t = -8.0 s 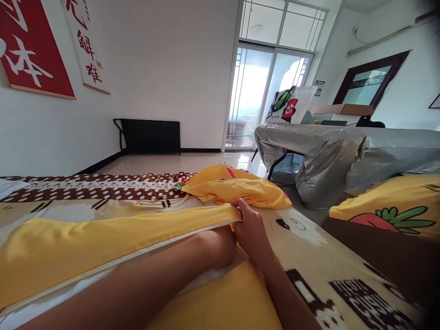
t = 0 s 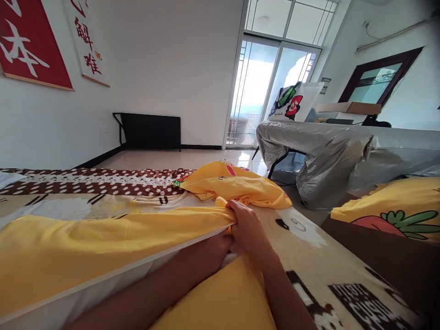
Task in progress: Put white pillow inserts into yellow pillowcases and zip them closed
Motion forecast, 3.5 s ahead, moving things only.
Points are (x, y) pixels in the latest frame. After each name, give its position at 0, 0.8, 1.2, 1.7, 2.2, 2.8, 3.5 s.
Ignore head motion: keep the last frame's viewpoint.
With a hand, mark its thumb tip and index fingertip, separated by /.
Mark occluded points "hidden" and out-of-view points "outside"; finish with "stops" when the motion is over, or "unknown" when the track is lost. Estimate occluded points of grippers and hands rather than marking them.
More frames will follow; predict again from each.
right hand: (238, 226)/(225, 215) (229, 221)/(220, 213) (232, 223)/(222, 209) (228, 220)/(221, 211) stops

